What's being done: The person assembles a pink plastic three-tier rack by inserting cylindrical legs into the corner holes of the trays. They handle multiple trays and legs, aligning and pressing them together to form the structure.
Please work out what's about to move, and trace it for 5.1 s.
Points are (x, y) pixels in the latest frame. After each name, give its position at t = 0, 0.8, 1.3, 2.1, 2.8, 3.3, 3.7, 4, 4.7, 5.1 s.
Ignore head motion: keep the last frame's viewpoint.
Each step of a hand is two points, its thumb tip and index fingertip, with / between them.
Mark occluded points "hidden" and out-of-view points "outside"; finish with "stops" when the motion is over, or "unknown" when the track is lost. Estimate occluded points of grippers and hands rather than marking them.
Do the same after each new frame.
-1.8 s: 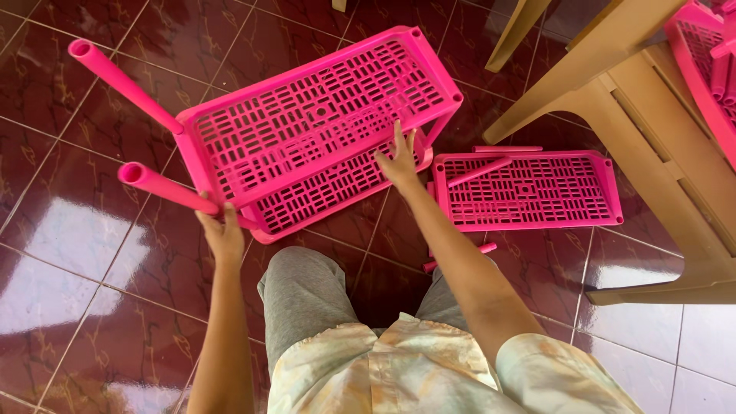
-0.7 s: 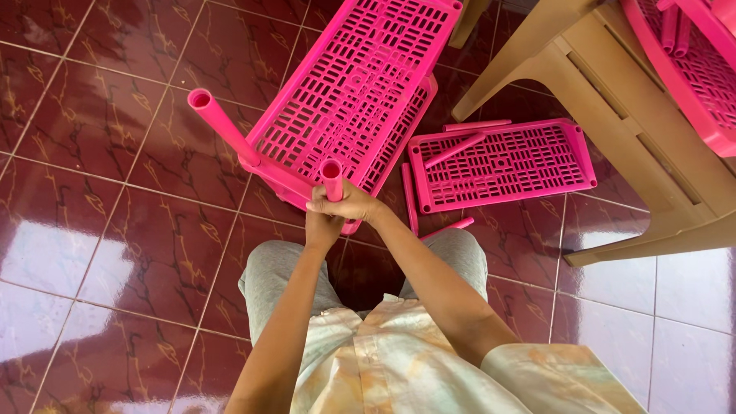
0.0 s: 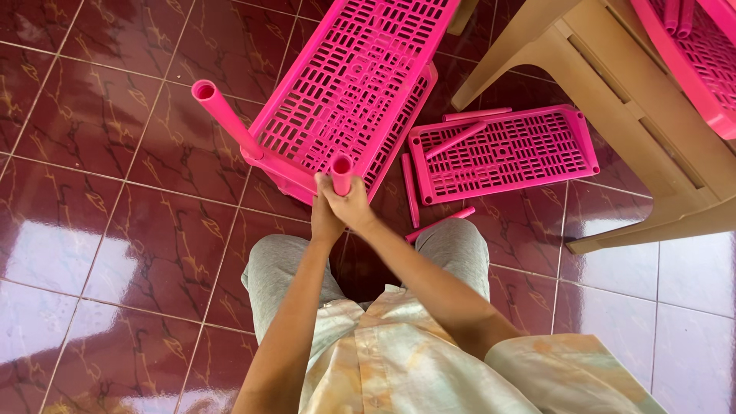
pink perforated tray: (351, 78) (344, 92) (338, 87) (351, 99) (325, 94) (340, 89) (332, 105) (309, 124) (266, 123) (261, 116)
pink base tray with legs: (394, 130) (391, 139) (385, 133) (379, 163) (336, 147) (345, 144) (345, 158) (326, 158) (300, 156) (291, 149)
pink cylindrical leg: (342, 178) (403, 218) stops
pink cylindrical leg: (229, 120) (226, 116) (202, 114) (165, 163) (159, 206) (220, 231) (358, 173) (437, 190) (435, 189) (417, 184)
left hand: (347, 200)/(334, 182) (349, 208)/(312, 173) (333, 210)/(301, 177) (268, 188)/(255, 177) (307, 216)/(294, 212) (319, 211)/(313, 200) (329, 229)/(323, 207) (343, 245)/(337, 225) (401, 211)/(384, 181) (385, 217)/(376, 192)
right hand: (318, 176)/(326, 192) (389, 220)/(398, 215) (378, 226)/(391, 202) (227, 184)/(235, 155) (261, 203)/(266, 196) (275, 185)/(283, 187) (367, 158)/(381, 147) (430, 176)/(448, 157) (395, 228)/(401, 206) (388, 220)/(400, 197)

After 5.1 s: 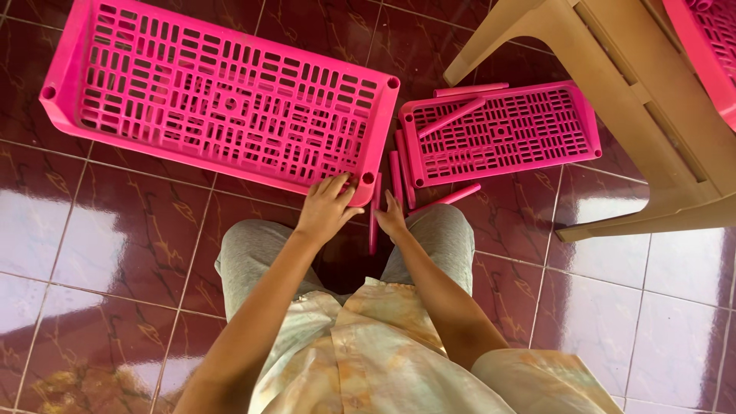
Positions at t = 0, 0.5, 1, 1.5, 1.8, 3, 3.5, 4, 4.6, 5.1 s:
pink perforated tray: (224, 101) (225, 107) (227, 118) (228, 115) (224, 109) (197, 90) (190, 94) (203, 99) (191, 94) (189, 101)
pink base tray with legs: (259, 138) (250, 137) (260, 148) (260, 147) (255, 145) (227, 213) (229, 210) (222, 218) (215, 218) (227, 217)
pink cylindrical leg: hidden hidden hidden hidden hidden (50, 166) (55, 186) (53, 162) (45, 159) (50, 177)
left hand: (361, 213)/(352, 186) (377, 195)/(370, 154) (369, 188)/(383, 166) (370, 190)/(381, 174) (365, 189)/(384, 167) (359, 131)/(370, 78) (353, 118)/(347, 76) (364, 142)/(365, 107) (341, 129)/(332, 104) (369, 145)/(335, 115)
right hand: (372, 212)/(385, 187) (372, 181)/(377, 156) (368, 181)/(366, 162) (370, 162)/(363, 158) (360, 178)/(363, 157) (345, 128)/(351, 138) (340, 120)/(341, 121) (354, 144)/(363, 157) (337, 134)/(363, 149) (340, 141)/(360, 150)

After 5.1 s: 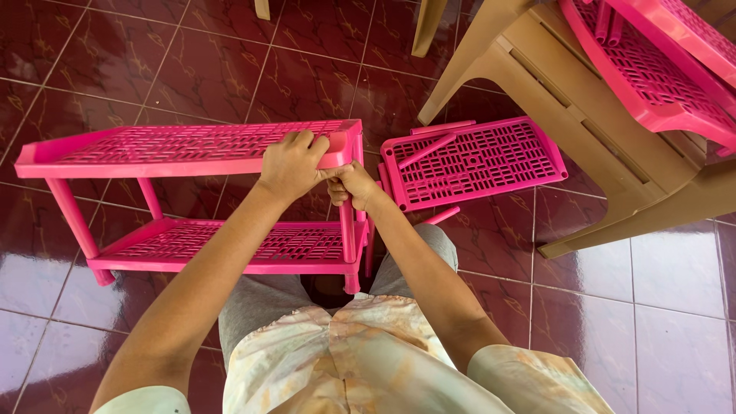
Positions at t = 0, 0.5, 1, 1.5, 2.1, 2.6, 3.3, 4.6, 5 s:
pink perforated tray: (190, 147) (185, 155) (186, 148) (162, 156) (174, 163) (206, 147) (199, 143) (254, 145) (267, 152)
pink base tray with legs: (224, 245) (229, 244) (223, 244) (241, 235) (218, 243) (244, 177) (233, 170) (264, 180) (273, 190)
pink cylindrical leg: (72, 219) (71, 236) (69, 219) (86, 266) (67, 243) hidden hidden hidden hidden
left hand: (346, 171)/(315, 149) (355, 169)/(313, 159) (349, 175)/(307, 169) (330, 143)/(284, 148) (314, 203)/(304, 204) (292, 236)/(283, 232) (295, 233)/(294, 224) (146, 231)/(131, 223) (176, 247)/(168, 236)
right hand: (322, 171)/(341, 177) (327, 163)/(335, 176) (325, 188)/(346, 195) (316, 180)/(332, 183) (329, 183)/(327, 178) (330, 183)/(331, 183) (335, 175)/(335, 157) (379, 129)/(392, 97) (281, 249)/(262, 203)

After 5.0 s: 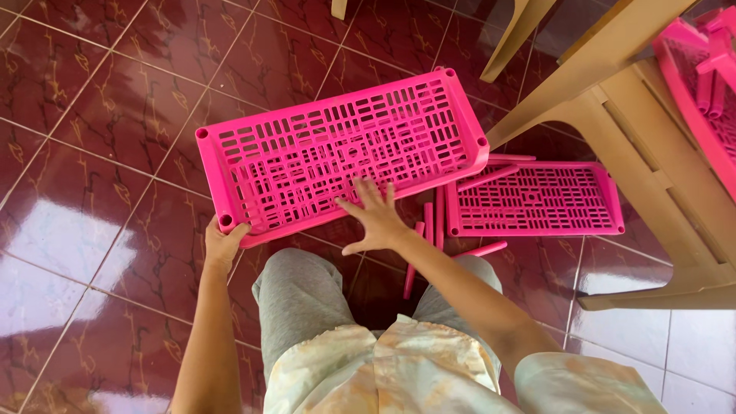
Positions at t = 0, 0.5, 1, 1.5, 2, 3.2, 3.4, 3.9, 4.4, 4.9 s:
pink perforated tray: (348, 152) (287, 143) (301, 176) (323, 188) (339, 180) (369, 186) (385, 195) (517, 211) (453, 171) (440, 196)
pink base tray with legs: (345, 190) (299, 217) (241, 256) (249, 268) (297, 283) (309, 257) (308, 257) (317, 237) (293, 217) (281, 220)
pink cylindrical leg: hidden (223, 270) (277, 266) (297, 272) (334, 305) (342, 295) (344, 300) (334, 302) (326, 266) (344, 251)
pink cylindrical leg: hidden hidden (172, 222) (192, 235) (225, 248) (225, 245) (229, 245) (214, 258) (191, 252) (206, 254)
left hand: (246, 226)/(241, 213) (208, 241)/(197, 232) (301, 250)/(291, 226) (318, 250)/(312, 238) (256, 234)/(246, 229) (237, 216)/(235, 237) (242, 219)/(238, 237) (212, 230)/(221, 251) (181, 222)/(197, 241) (201, 226)/(217, 246)
right hand: (349, 250)/(340, 201) (330, 194)/(297, 176) (307, 240)/(305, 221) (331, 257)/(340, 244) (362, 267)/(371, 258) (327, 256)/(296, 205) (372, 264)/(336, 231) (550, 265)/(602, 251) (441, 252)/(449, 236) (423, 279)/(416, 251)

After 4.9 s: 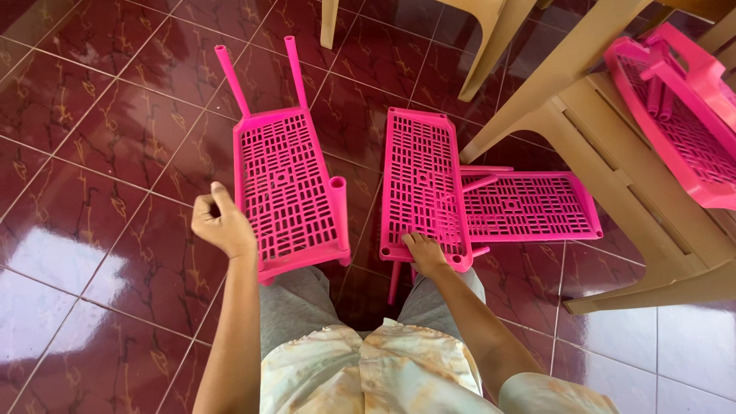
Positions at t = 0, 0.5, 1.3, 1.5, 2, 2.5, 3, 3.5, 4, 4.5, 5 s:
pink base tray with legs: (285, 186) (281, 187) (252, 180) (248, 181) (241, 168) (239, 178) (242, 178) (242, 175) (250, 178) (252, 185) (248, 178)
pink cylindrical leg: (340, 215) (346, 214) (275, 183) (260, 176) (239, 168) (220, 165) (212, 166) (237, 165) (233, 168) (214, 169) (231, 149)
pink cylindrical leg: (219, 213) (230, 215) (176, 176) (173, 153) (179, 111) (161, 118) (151, 123) (162, 117) (175, 120) (171, 126) (164, 118)
left hand: (216, 187)/(228, 207) (232, 186)/(244, 208) (256, 225)/(217, 247) (261, 224)/(228, 220) (246, 208)/(206, 208) (239, 211)/(200, 210) (234, 215)/(198, 214) (234, 212)/(204, 210) (240, 219)/(213, 214) (240, 222)/(210, 214) (234, 218)/(205, 213)
right hand: (413, 265)/(405, 238) (329, 225)/(332, 212) (277, 188)/(287, 205) (276, 180)/(279, 194) (272, 179)/(274, 198) (255, 188)/(268, 201) (242, 196)/(267, 207) (258, 181)/(264, 196) (247, 201)/(263, 213) (263, 225)/(284, 221) (250, 188)/(267, 211)

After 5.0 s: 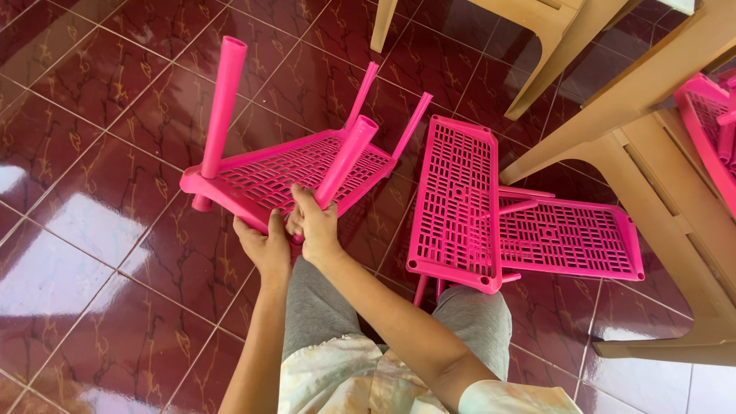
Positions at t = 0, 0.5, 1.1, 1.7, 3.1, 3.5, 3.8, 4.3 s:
pink base tray with legs: (293, 175) (290, 184) (263, 191) (298, 185) (292, 191) (296, 180) (294, 180) (294, 201)
pink cylindrical leg: (339, 170) (372, 165) (385, 243) (395, 257) (395, 257) (395, 257) (395, 257) hidden
pink cylindrical leg: (223, 108) (220, 119) (152, 179) (232, 200) (318, 190) (336, 188) (346, 190) (365, 177)
left hand: (275, 213)/(248, 205) (268, 222)/(246, 213) (280, 235)/(242, 241) (308, 247)/(329, 248) (274, 245)/(254, 220) (259, 228)/(232, 211) (263, 230)/(229, 213) (241, 250)/(247, 247)
right hand: (297, 186)/(311, 211) (328, 179)/(333, 198) (388, 274)/(382, 248) (386, 241)/(389, 225) (302, 189)/(298, 200) (300, 188)/(315, 218) (318, 183)/(314, 210) (344, 201)/(352, 196)

